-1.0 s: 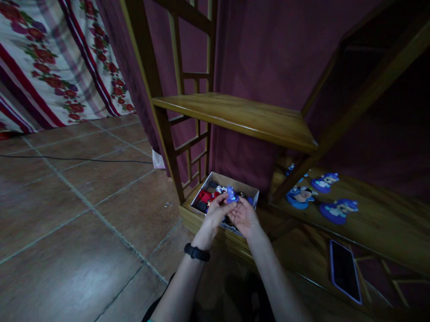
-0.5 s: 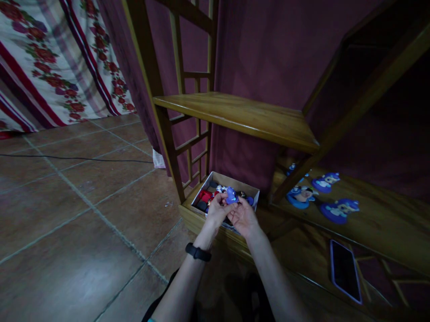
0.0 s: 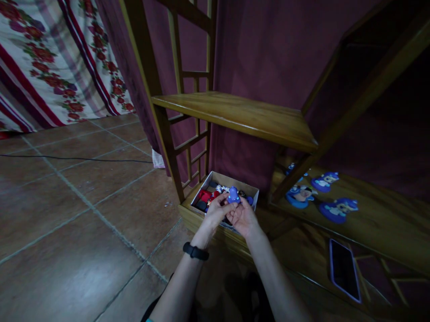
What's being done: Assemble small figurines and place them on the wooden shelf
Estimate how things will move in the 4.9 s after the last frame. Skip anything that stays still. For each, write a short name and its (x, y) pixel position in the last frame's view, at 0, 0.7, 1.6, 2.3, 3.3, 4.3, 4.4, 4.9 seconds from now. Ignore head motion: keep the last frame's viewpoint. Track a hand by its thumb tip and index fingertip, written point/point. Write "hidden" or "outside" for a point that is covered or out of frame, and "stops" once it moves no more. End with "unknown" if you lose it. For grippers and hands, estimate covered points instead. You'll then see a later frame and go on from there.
left hand: (238, 205)/(234, 196) (237, 204)/(228, 194) (223, 194)/(226, 192) (228, 200)/(229, 192) (230, 200)/(227, 192) (224, 198)/(225, 191) stops
right hand: (238, 198)/(231, 198) (233, 200)/(228, 198) (234, 199)/(230, 200) (236, 195)/(232, 201) (232, 200)/(232, 195) (228, 202)/(230, 196) stops

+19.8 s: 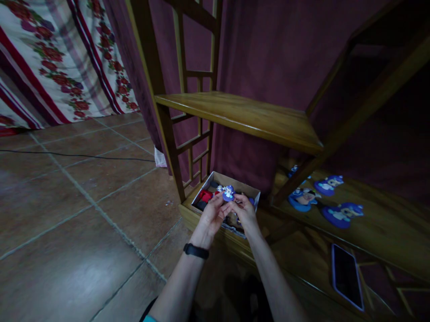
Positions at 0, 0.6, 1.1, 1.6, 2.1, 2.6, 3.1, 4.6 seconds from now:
small purple and white figurine on a round base: (228, 193) (232, 196) (233, 196) (230, 195) (227, 197) (227, 199) (226, 199) (223, 211)
left hand: (225, 198)/(226, 193) (227, 200)/(226, 192) (227, 200)/(226, 192) (224, 199)/(223, 190) (224, 198)/(221, 191) (224, 198)/(222, 191) (223, 197)/(221, 193) (220, 214)/(221, 211)
right hand: (231, 202)/(233, 196) (238, 197)/(238, 189) (238, 198)/(236, 190) (233, 202)/(232, 192) (230, 203)/(228, 194) (229, 203)/(227, 194) (229, 205)/(225, 195) (242, 236)/(239, 230)

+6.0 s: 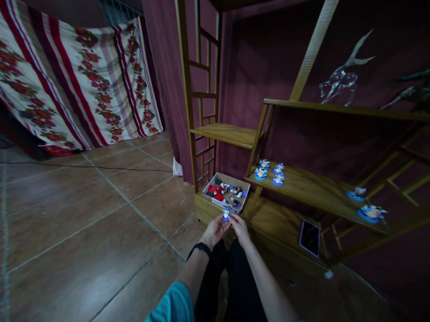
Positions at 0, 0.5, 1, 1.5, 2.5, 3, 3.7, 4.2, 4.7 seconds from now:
right hand: (230, 217)/(229, 214) (231, 220)/(230, 217) (232, 219)/(231, 217) (233, 218)/(233, 218) (235, 219)/(233, 215) (234, 219)/(232, 217) (239, 216)/(235, 215) (239, 217)/(235, 215) (232, 223)/(232, 216)

